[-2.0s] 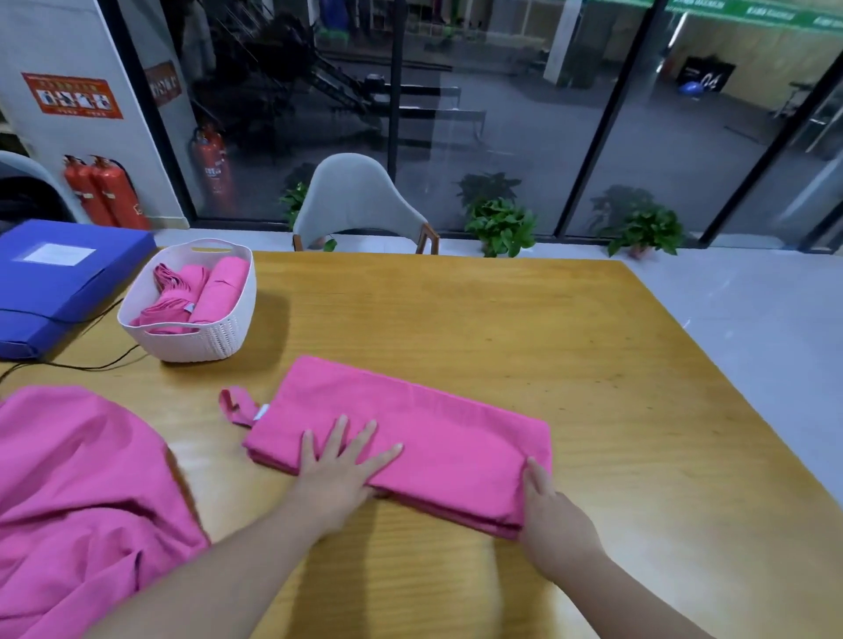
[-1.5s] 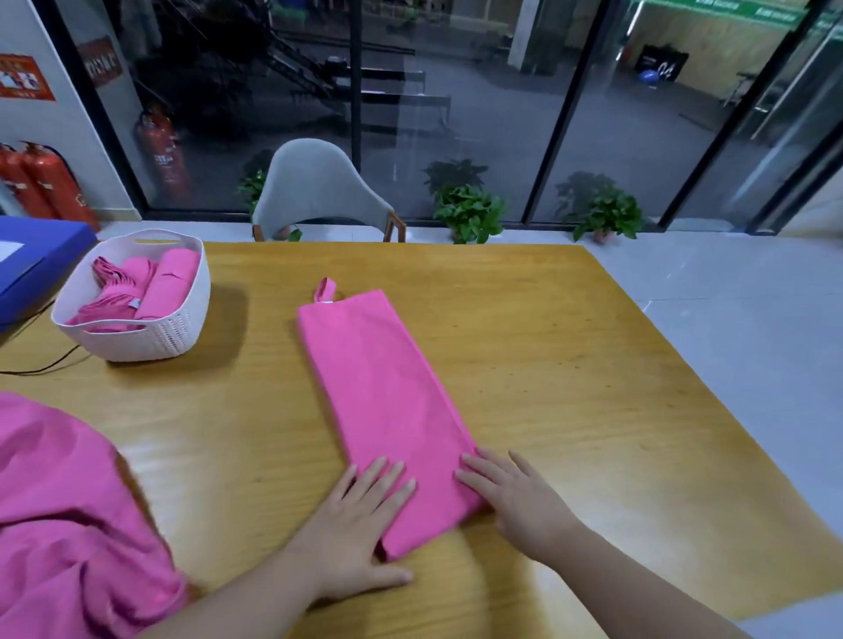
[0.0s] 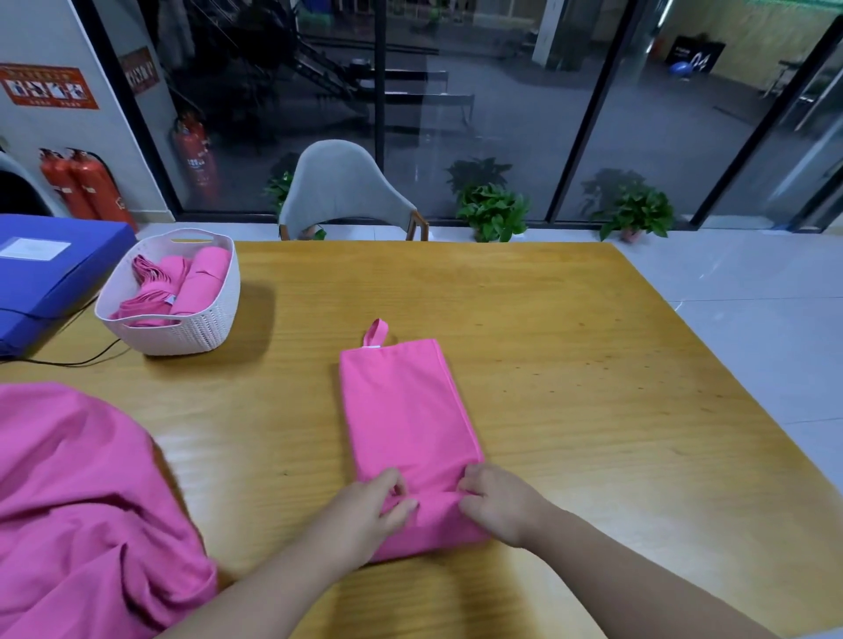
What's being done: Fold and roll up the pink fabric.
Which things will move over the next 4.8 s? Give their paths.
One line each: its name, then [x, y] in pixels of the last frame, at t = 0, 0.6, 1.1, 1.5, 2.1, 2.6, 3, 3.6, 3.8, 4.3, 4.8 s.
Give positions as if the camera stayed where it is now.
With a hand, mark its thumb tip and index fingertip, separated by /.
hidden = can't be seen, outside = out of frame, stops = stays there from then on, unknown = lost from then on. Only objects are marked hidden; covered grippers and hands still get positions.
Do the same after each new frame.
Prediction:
pink fabric towel: [412, 451] [409, 434] [404, 443] [405, 437] [384, 415] [387, 392] [390, 368] [400, 352] [416, 338] [410, 372] [374, 420]
left hand: [421, 491]/[408, 488] [415, 548]/[403, 502] [432, 531]/[407, 484] [418, 484]/[389, 484] [403, 426]/[373, 428] [394, 438]/[378, 381] [400, 386]/[375, 360] [355, 353]/[357, 348] [383, 361]/[387, 347] [325, 360]/[319, 359] [324, 345]/[273, 270]
right hand: [452, 493]/[461, 506] [465, 552]/[450, 498] [437, 466]/[436, 469] [455, 518]/[429, 469] [432, 471]/[416, 421] [402, 409]/[394, 379] [396, 373]/[412, 405] [394, 326]/[369, 347] [426, 312]/[388, 331] [429, 366]/[379, 358] [355, 441]/[341, 394]

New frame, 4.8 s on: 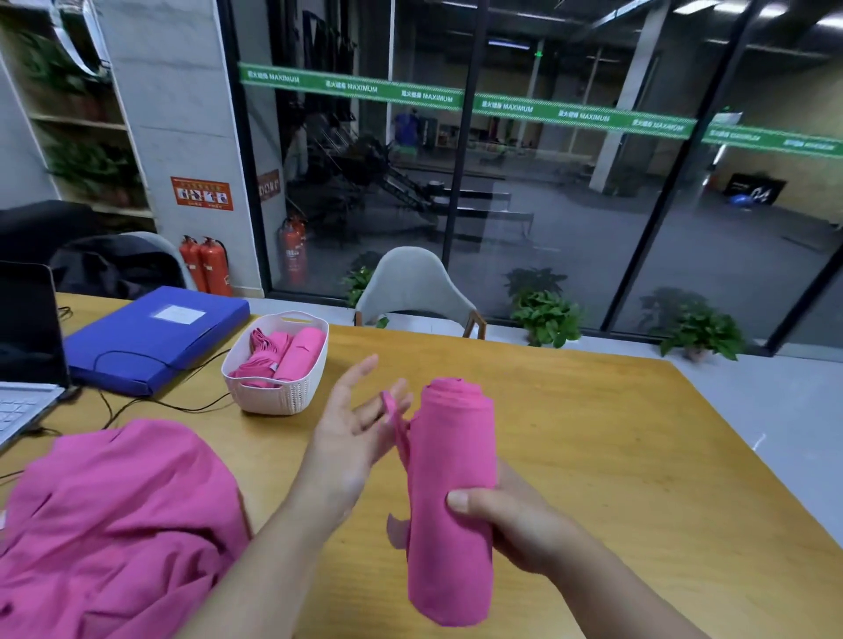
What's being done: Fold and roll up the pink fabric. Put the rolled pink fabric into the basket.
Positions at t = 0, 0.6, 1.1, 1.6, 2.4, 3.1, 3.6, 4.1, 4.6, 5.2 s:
pink fabric towel: [449, 490] [459, 471] [444, 499] [431, 520] [420, 550] [406, 479] [365, 456] [327, 442] [288, 368] [254, 332]
pink fabric towel: [119, 538] [119, 538] [119, 538] [119, 538] [119, 538] [119, 538] [119, 538] [119, 538] [119, 538] [99, 573]
left hand: [417, 420]/[388, 357] [413, 414]/[410, 395] [418, 459]/[428, 356] [403, 480]/[423, 408] [390, 483]/[438, 445] [395, 435]/[365, 394] [337, 403]/[331, 389] [295, 372]/[313, 391] [216, 408]/[236, 398] [185, 496]/[190, 497]
right hand: [438, 502]/[419, 465] [441, 470]/[424, 447] [418, 520]/[409, 479] [399, 547]/[399, 497] [381, 532]/[394, 505] [377, 434]/[388, 390] [401, 409]/[398, 406] [345, 414]/[342, 463] [284, 368]/[307, 355] [238, 351]/[253, 326]

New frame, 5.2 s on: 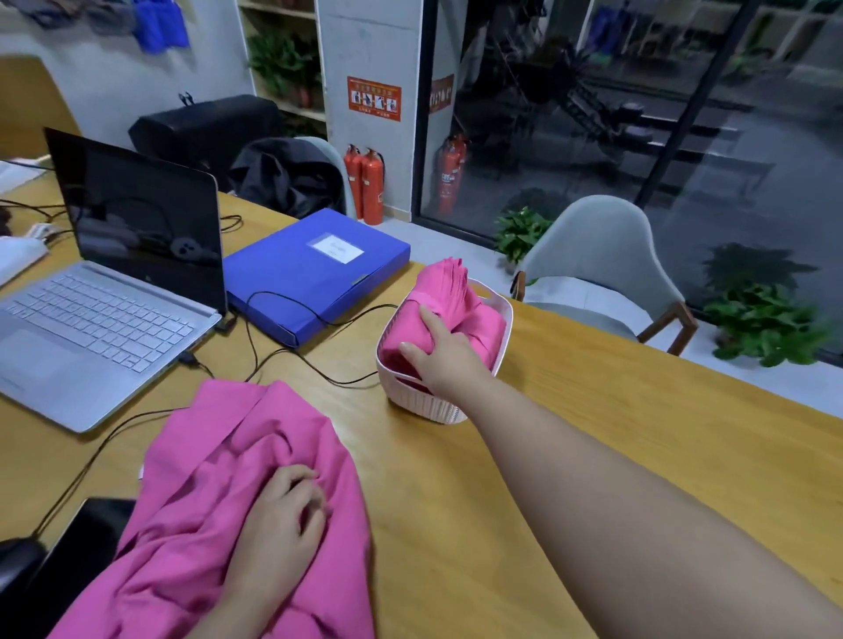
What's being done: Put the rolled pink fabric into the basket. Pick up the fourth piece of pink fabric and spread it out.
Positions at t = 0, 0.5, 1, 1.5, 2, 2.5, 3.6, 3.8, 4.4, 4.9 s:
pink fabric towel: [425, 314] [449, 317] stops
pink fabric towel: [230, 520] [272, 560] outside outside outside outside hidden hidden hidden hidden
left hand: [315, 508]/[320, 517] [383, 509]/[399, 497] [660, 595]/[657, 547] outside outside unknown
right hand: [402, 336]/[424, 299] [429, 528]/[447, 457] outside outside outside unknown

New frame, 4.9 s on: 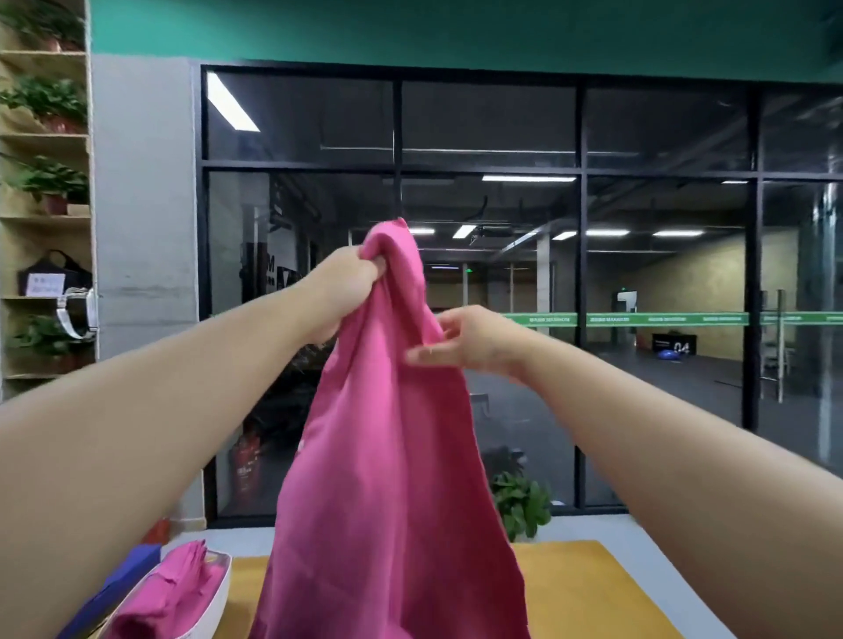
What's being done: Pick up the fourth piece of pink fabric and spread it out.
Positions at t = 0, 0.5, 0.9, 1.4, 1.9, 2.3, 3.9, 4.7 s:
pink fabric towel: [389, 474] [389, 523] [376, 509] [420, 621] outside outside outside outside
left hand: [388, 258]/[405, 271] [380, 306]/[359, 337] [269, 312]/[250, 326] [288, 403]/[271, 429] outside [325, 498]/[320, 497] outside outside
right hand: [400, 360]/[416, 360] [440, 377]/[447, 364] [559, 411]/[550, 415] [593, 461]/[580, 455] outside [543, 523]/[537, 532] outside outside

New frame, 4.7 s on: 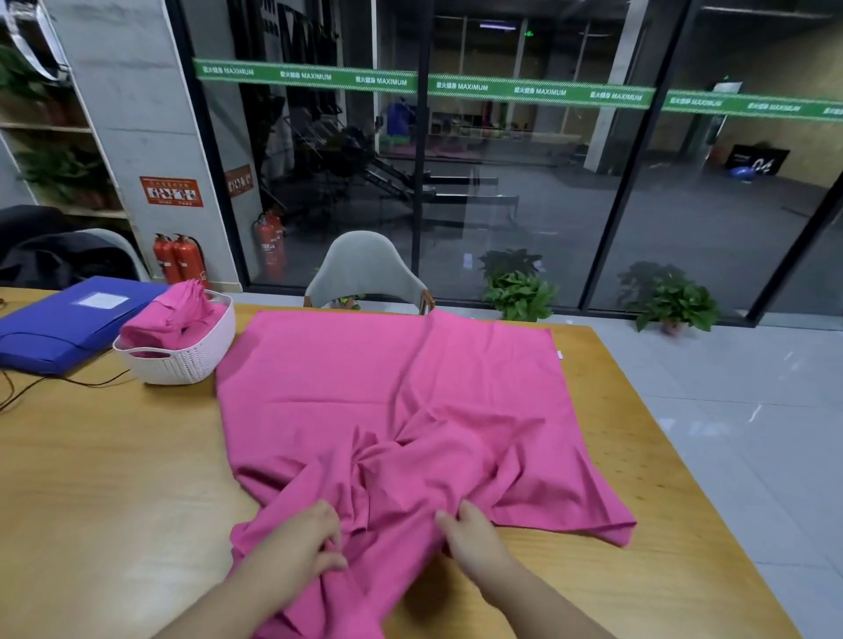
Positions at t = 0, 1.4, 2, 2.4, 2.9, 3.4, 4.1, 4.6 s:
pink fabric towel: [408, 448] [420, 453] [429, 420] [459, 373] [486, 364] [455, 364] [433, 404] [418, 431]
left hand: [349, 565]/[346, 554] [390, 482]/[374, 413] [402, 294]/[396, 317] [249, 293]/[260, 289] [341, 311]/[361, 217] [346, 286]/[328, 232] [268, 354]/[275, 317] [282, 519]/[278, 447]
right hand: [428, 507]/[438, 526] [529, 518]/[532, 435] [578, 327]/[571, 326] [708, 268]/[684, 289] [638, 279]/[606, 222] [734, 253]/[698, 247] [603, 352]/[627, 335] [597, 489]/[614, 476]

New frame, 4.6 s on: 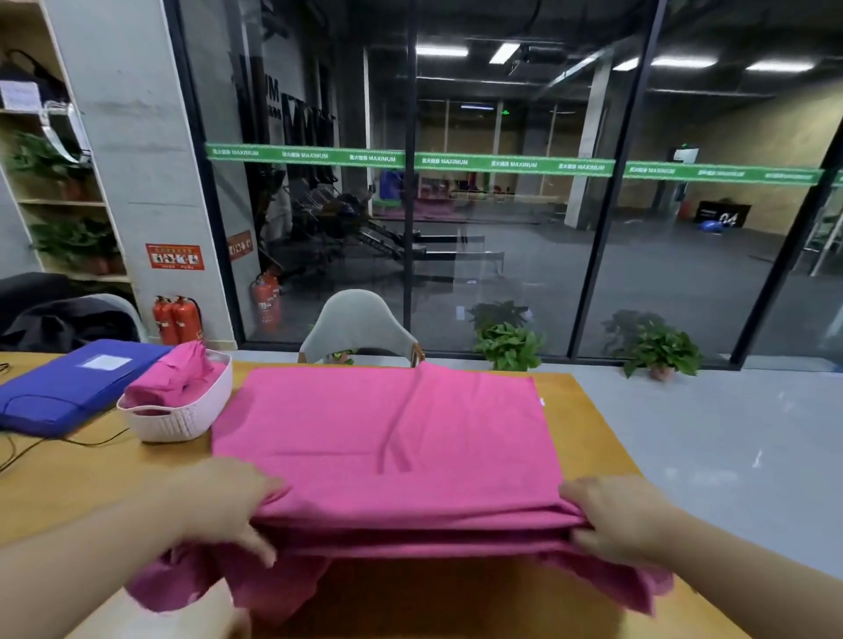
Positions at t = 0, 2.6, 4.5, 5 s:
pink fabric towel: [402, 474] hidden [441, 534] [429, 563]

